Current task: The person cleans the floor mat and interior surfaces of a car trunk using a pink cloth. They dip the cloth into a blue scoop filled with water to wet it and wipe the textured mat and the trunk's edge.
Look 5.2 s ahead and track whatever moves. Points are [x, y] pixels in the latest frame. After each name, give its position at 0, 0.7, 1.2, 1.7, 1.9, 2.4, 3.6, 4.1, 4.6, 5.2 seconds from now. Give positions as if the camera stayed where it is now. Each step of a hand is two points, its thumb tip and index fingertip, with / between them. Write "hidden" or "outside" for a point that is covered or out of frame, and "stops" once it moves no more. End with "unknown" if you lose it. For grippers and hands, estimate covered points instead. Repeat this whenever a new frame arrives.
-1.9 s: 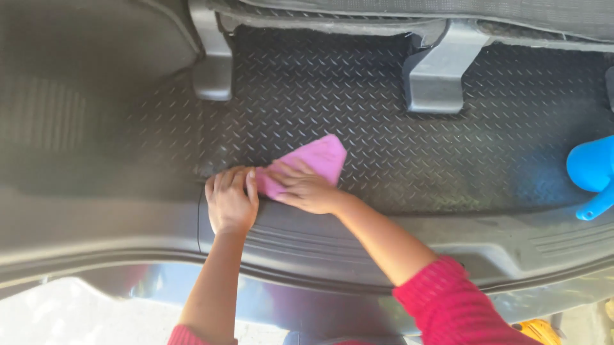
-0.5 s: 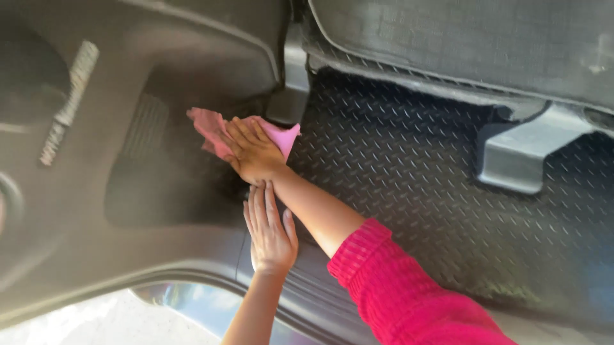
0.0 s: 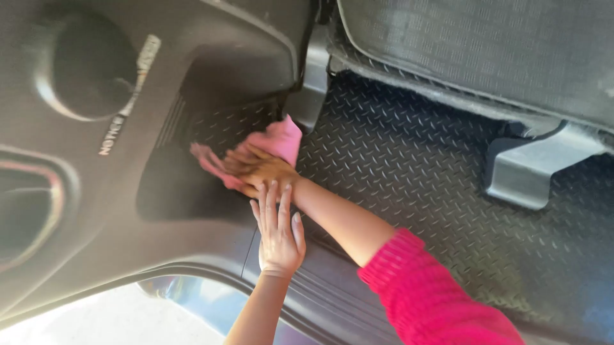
pink cloth: [254, 151] [245, 130] [282, 148] [454, 244] [485, 250] [461, 339] [422, 324] outside outside outside
left hand: [297, 214]/[288, 185] [291, 214]/[277, 184] [290, 211]/[277, 183] [292, 208]/[286, 184] [296, 210]/[294, 189] [297, 215]/[301, 199] [343, 241]/[335, 239] [340, 242]/[338, 239] [350, 262]/[358, 252] [389, 286]/[398, 275]
right hand: [237, 188]/[226, 175] [213, 162]/[195, 145] [257, 167]/[254, 139] [433, 244]/[439, 225] [507, 262]/[489, 259] [413, 315]/[430, 288] [384, 306]/[398, 279] outside/[527, 329] outside outside

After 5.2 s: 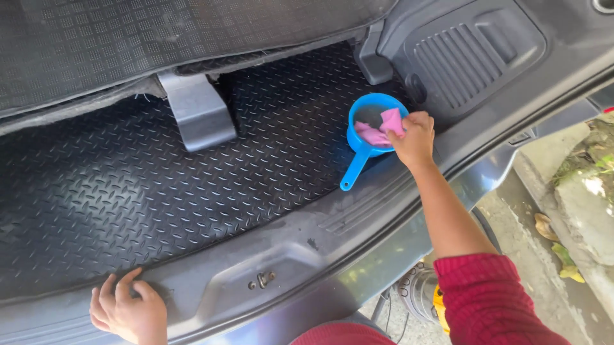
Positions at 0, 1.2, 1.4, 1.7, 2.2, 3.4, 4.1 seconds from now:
pink cloth: [382, 129] [366, 131] [365, 135] [364, 136] [363, 137] [285, 183] [271, 199]
blue plastic water scoop: [376, 126] [376, 126] [376, 126] [376, 126] [378, 125] [293, 171] [277, 183]
left hand: [132, 287]/[136, 272] [135, 287]/[139, 272] [180, 255]/[181, 241] [307, 194]/[309, 182] [355, 169]/[356, 182] [265, 209]/[266, 229] [249, 225]/[249, 240]
right hand: [389, 131]/[400, 130] [359, 128]/[369, 139] [358, 132]/[371, 142] [364, 137]/[367, 139] [363, 140]/[364, 140] [283, 189]/[293, 186] [283, 203]/[277, 195]

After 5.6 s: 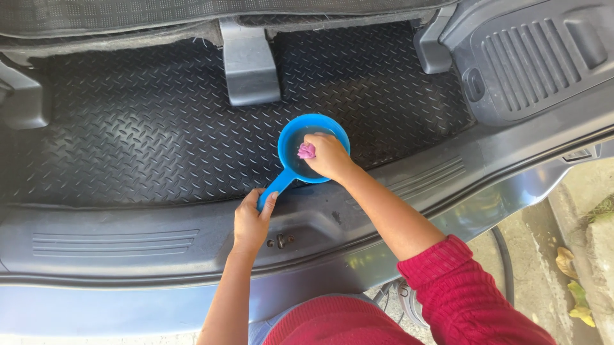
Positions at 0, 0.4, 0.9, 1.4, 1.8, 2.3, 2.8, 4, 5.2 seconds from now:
pink cloth: [307, 151] [304, 155] [305, 145] [299, 143] [305, 151] [301, 152] hidden [304, 143] [309, 137]
right hand: [302, 153]/[310, 154] [306, 159]/[291, 153] [293, 136]/[306, 157] [294, 149]/[300, 151] [300, 169]/[300, 139] [311, 165]/[299, 142] [319, 164]/[300, 148] [296, 146]/[300, 149] [294, 135]/[295, 140]

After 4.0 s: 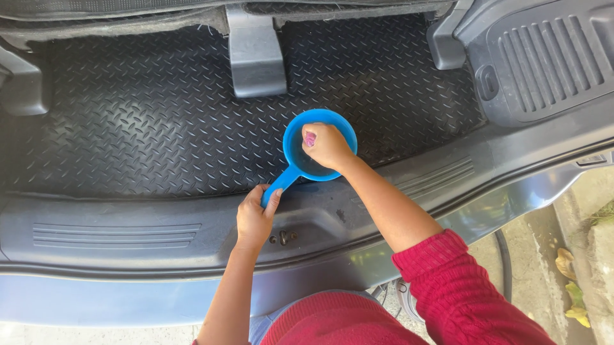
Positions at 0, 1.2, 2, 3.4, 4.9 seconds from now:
pink cloth: [310, 139] [315, 133] [316, 129] [315, 134] [308, 272]
left hand: [279, 191]/[272, 193] [278, 179]/[270, 182] [276, 178]/[269, 181] [277, 180]/[270, 183] [281, 280]/[290, 245]
right hand: [302, 142]/[306, 145] [301, 130]/[301, 135] [303, 146]/[305, 121] [298, 121]/[306, 146] [326, 266]/[303, 246]

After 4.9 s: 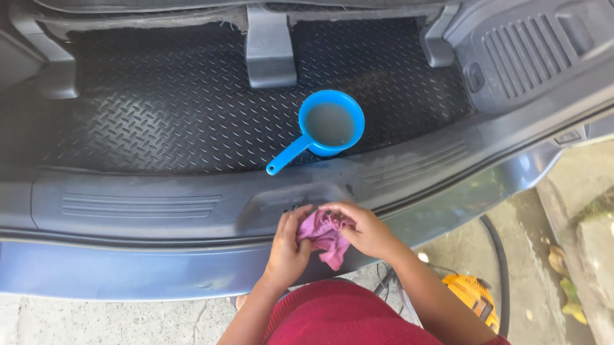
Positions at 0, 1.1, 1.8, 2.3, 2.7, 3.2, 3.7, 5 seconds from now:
pink cloth: [326, 233] [276, 209] [274, 203] [275, 207] [274, 230] [328, 205] [326, 204] [318, 180]
left hand: [301, 242]/[309, 209] [178, 195]/[176, 187] [175, 195]/[172, 188] [175, 196]/[176, 186] [173, 197]/[175, 187] [173, 196]/[176, 187] stops
right hand: [342, 228]/[320, 209] [233, 225]/[260, 225] [223, 216]/[259, 213] [224, 227]/[260, 212] [251, 258]/[260, 233] [317, 217]/[316, 204] [316, 221]/[319, 207] [309, 179]/[314, 165]

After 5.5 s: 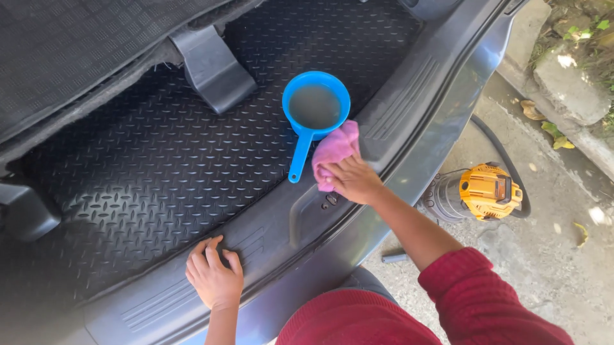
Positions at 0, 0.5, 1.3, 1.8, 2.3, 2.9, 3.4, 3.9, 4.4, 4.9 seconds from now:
pink cloth: [335, 152] [376, 152] [372, 135] [370, 173] [317, 218] [306, 230] [236, 237] [192, 256] [246, 219] [95, 303]
left hand: [220, 251]/[218, 239] [221, 251]/[218, 239] [221, 251]/[218, 240] [221, 253]/[218, 244] [222, 252]/[218, 243] [225, 253]/[222, 243] [152, 284]/[150, 276] [141, 294]/[142, 282] [117, 320]/[134, 298] outside
right hand: [327, 180]/[319, 159] [357, 146]/[375, 136] [351, 141]/[360, 130] [354, 178]/[364, 178] [306, 247]/[307, 240] [307, 261]/[300, 253] [234, 281]/[231, 231] [197, 281]/[194, 254] [242, 255]/[248, 220] outside/[92, 309]

